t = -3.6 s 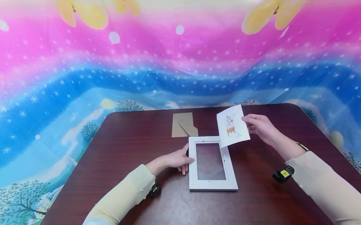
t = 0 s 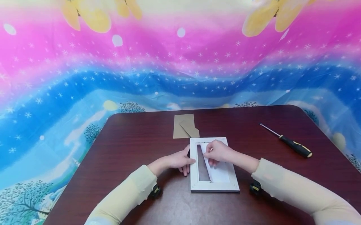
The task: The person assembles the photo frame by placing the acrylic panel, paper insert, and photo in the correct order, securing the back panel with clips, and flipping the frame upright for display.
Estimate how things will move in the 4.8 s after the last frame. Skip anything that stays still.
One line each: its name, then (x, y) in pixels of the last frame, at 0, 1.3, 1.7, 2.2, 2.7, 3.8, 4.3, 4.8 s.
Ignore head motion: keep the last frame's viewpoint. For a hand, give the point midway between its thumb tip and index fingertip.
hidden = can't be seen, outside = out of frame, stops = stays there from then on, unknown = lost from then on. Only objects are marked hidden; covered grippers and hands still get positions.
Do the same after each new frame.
white photo card with deer illustration: (217, 167) (213, 166) (210, 161) stops
left hand: (197, 153) (196, 153) (195, 152) (195, 152) (195, 152) (183, 120) (186, 125) (187, 127)
right hand: (209, 157) (205, 157) (221, 136) (223, 138) stops

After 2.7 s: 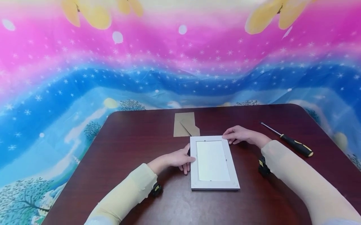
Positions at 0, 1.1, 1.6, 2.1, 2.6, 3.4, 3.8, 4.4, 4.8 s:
brown back panel with stand: (185, 124) (185, 124) (185, 125) (185, 125) (184, 121) (186, 119) (191, 123) (204, 136) (210, 146)
left hand: (196, 151) (184, 119) (187, 123) (188, 125) (185, 121) (187, 118) (192, 122) (207, 134) (214, 143)

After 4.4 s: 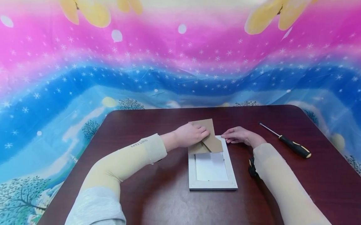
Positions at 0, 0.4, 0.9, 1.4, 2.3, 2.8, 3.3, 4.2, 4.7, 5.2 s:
brown back panel with stand: (203, 136) (208, 146) (210, 155) (211, 160) stops
left hand: (205, 134) (212, 143) (214, 152) (216, 156) (216, 158) (215, 158) (210, 148) (198, 142) stops
right hand: (224, 137) (224, 136) (224, 137) (224, 137) (224, 137) (224, 137) (224, 137) (224, 137) (224, 136) (266, 127)

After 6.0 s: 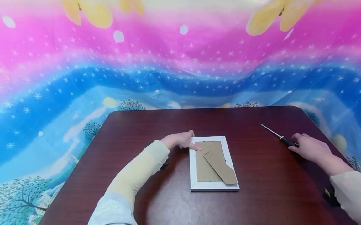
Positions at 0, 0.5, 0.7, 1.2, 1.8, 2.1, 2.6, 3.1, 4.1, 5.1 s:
black and yellow screwdriver: (288, 142) (288, 142) (290, 140) (287, 140) (270, 155) (265, 164) (262, 173) (259, 173) (259, 169) (259, 168)
right hand: (295, 144) (294, 147) (297, 146) (287, 142) (270, 156) (261, 162) (256, 172) stops

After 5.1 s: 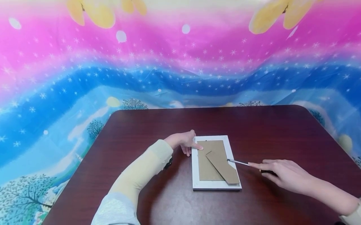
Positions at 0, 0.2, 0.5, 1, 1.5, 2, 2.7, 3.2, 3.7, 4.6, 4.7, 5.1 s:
black and yellow screwdriver: (261, 168) (259, 168) (250, 169) (251, 161) (257, 165) (258, 168) (256, 167) (255, 165) (246, 149) (232, 142) (231, 143) (229, 143)
right hand: (258, 170) (254, 171) (247, 170) (250, 165) (254, 169) (255, 170) (254, 168) (252, 168) (243, 150) (231, 144) stops

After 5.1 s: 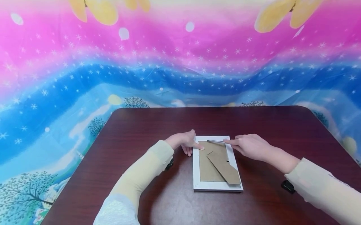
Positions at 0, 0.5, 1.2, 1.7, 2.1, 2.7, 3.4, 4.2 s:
black and yellow screwdriver: (231, 144) (231, 146) (231, 149) (240, 145) (244, 147) (230, 157) (224, 152) (221, 152)
right hand: (231, 145) (230, 146) (230, 150) (237, 143) (242, 146) (229, 159) (226, 155) (224, 154)

